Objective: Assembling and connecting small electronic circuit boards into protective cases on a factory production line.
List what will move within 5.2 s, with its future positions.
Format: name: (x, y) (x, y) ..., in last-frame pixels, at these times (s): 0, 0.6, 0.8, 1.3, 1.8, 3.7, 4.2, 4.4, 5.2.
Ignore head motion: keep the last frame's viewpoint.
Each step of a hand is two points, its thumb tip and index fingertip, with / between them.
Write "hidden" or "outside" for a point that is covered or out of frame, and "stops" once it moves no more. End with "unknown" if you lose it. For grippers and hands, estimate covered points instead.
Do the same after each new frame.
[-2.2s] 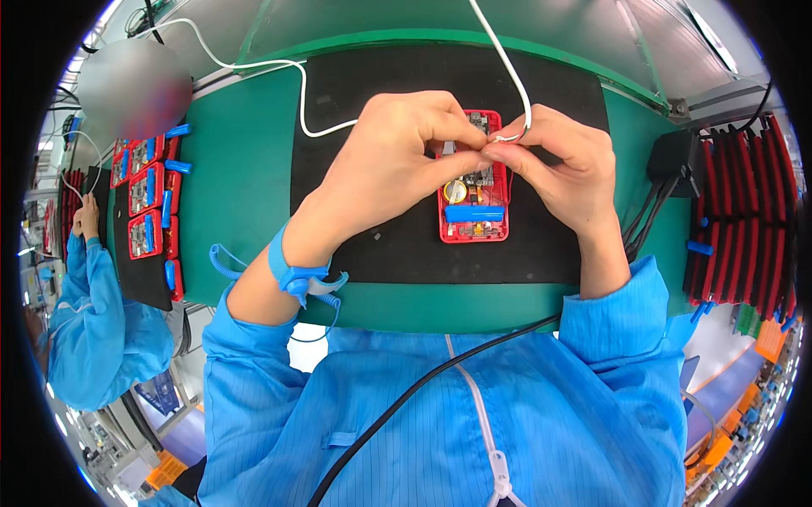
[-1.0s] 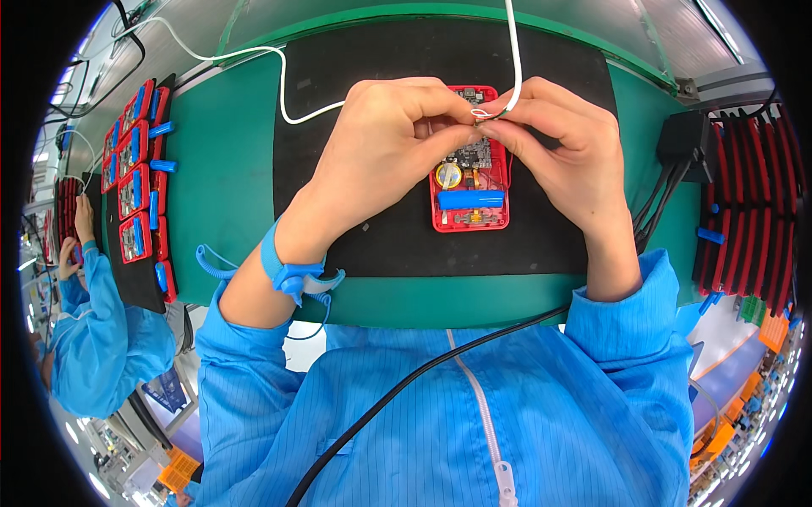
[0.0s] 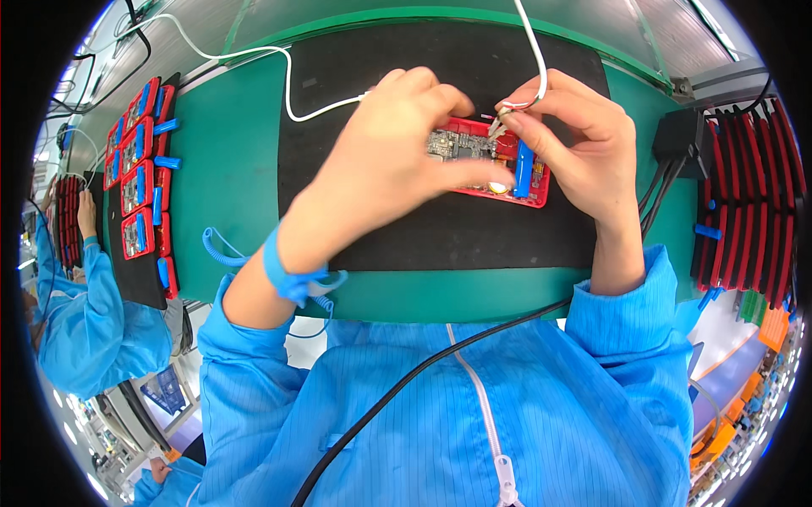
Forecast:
white cable with test probes: (515, 108) (487, 122) (490, 122) (496, 124) (496, 124) (493, 126) stops
left hand: (485, 175)/(459, 109) (460, 149)/(460, 131) (464, 150)/(463, 133) (470, 149)/(467, 136) (471, 148)/(473, 131) stops
right hand: (508, 118)/(506, 105) (481, 134)/(484, 123) (487, 136)/(491, 126) (494, 138)/(497, 127) (492, 141)/(499, 130) (492, 142)/(497, 132) stops

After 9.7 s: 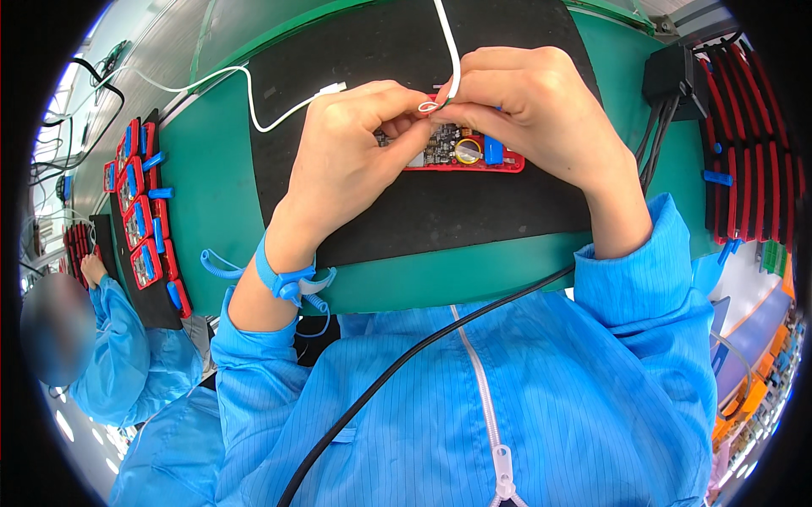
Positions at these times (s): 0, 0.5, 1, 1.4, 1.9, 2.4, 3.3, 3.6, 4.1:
white cable with test probes: (440, 105) (439, 105) (440, 106) (447, 110) (461, 112) (471, 109) (469, 106) (471, 119) (479, 99)
white USB cable: (317, 94) (317, 94) (317, 94) (320, 93) (350, 111) (357, 124) (365, 123) (370, 132) (359, 113)
left hand: (432, 127)/(428, 110) (427, 120)/(432, 104) (435, 124)/(419, 115) (347, 111)/(345, 82) (334, 115)/(332, 105) (346, 130)/(343, 120) (352, 129)/(351, 119) (355, 133)/(355, 126) (349, 121)/(343, 88)
right hand: (445, 114)/(447, 101) (445, 116)/(443, 95) (443, 116)/(438, 96) (445, 120)/(445, 106) (455, 123)/(447, 109) (462, 119)/(452, 108) (459, 115)/(452, 105) (462, 128)/(452, 118) (458, 111)/(457, 99)

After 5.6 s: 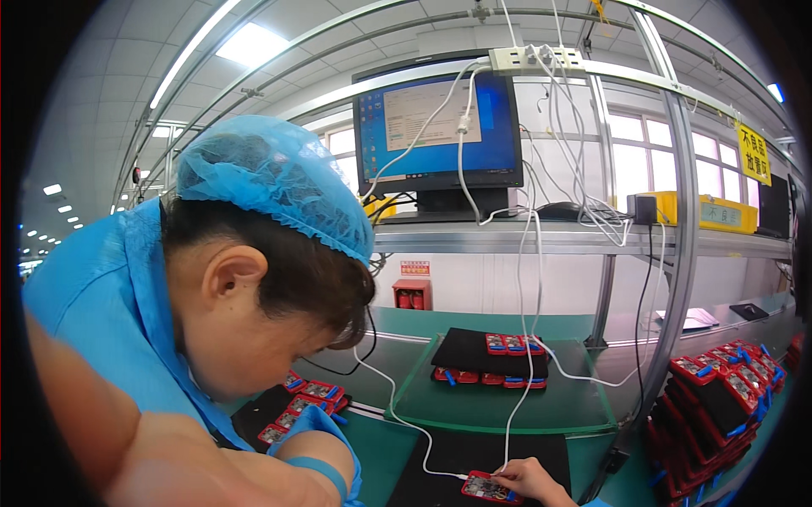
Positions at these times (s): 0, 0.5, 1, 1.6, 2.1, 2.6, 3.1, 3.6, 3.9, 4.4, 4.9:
left hand: (189, 486)/(91, 329) (152, 439)/(99, 307) (137, 438)/(98, 322) (194, 451)/(139, 331) (391, 370)/(386, 353) (392, 417)/(383, 402) (391, 419)/(381, 401) (389, 420)/(381, 403) (390, 420)/(381, 402) (391, 421)/(384, 404) (444, 468)/(454, 464)

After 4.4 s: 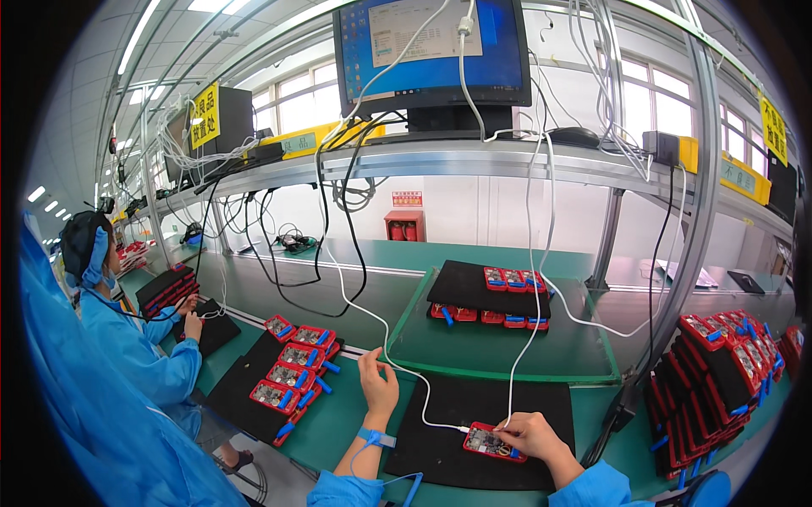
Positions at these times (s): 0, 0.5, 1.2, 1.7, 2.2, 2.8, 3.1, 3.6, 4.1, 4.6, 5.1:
red case with circuit board and blue battery: (496, 442) (496, 442) (496, 442) (500, 444) (469, 272) (475, 268) (485, 278) hidden hidden hidden hidden
white cable with test probes: (504, 426) (506, 422) (516, 416) (548, 396) (532, 410) (529, 418) (525, 420) (530, 407) (532, 405) (524, 407) (511, 414)
white USB cable: (453, 427) (454, 419) (457, 429) (447, 410) stops
red case with circuit board and blue battery: (275, 397) (275, 397) (275, 397) (275, 397) (275, 397) (275, 397) (276, 396) (278, 396) (279, 394) (486, 439) (487, 438)
left hand: (387, 367)/(380, 349) (445, 418)/(455, 414) (459, 442)/(465, 435) (483, 463)/(504, 428) (457, 275)/(471, 266) (486, 283)/(477, 264) (468, 299)/(464, 279) (296, 395)/(263, 367) (300, 403)/(260, 361) (485, 471)/(495, 412) (502, 430)/(501, 434)
right hand: (497, 435)/(496, 430) (499, 429)/(500, 426) (512, 414)/(510, 417) (545, 396)/(542, 395) (529, 410)/(531, 410) (524, 418)/(526, 414) (522, 420)/(523, 419) (523, 410)/(522, 406) (527, 406)/(527, 402) (522, 411)/(517, 408) (511, 417)/(506, 414)

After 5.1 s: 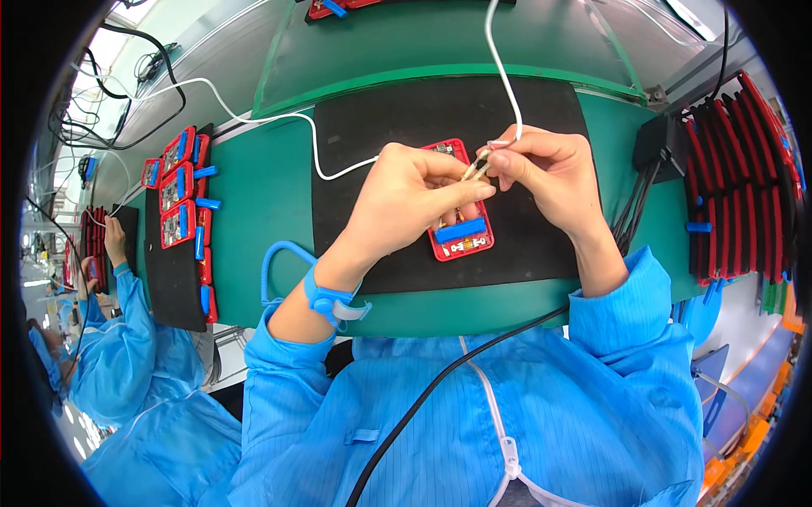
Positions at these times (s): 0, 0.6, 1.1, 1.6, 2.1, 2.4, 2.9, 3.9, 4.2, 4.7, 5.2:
white cable with test probes: (491, 150) (490, 142) (499, 144) (499, 148) (524, 131) (502, 138) (473, 146) (462, 161) (463, 168) stops
left hand: (481, 184)/(481, 188) (490, 180)/(491, 189) (477, 167)/(477, 168) (483, 163)/(487, 160) (432, 214)/(471, 130) (461, 231)/(453, 147) (471, 175)/(466, 175) (451, 184)/(449, 178) (450, 189)/(447, 181) stops
right hand: (493, 158)/(482, 152) (487, 158)/(480, 152) (491, 144)/(490, 149) (485, 149)/(485, 154) (515, 122)/(506, 126) (495, 139)/(484, 139) (470, 158)/(461, 140) (471, 167)/(466, 155) (466, 175)/(464, 162) stops

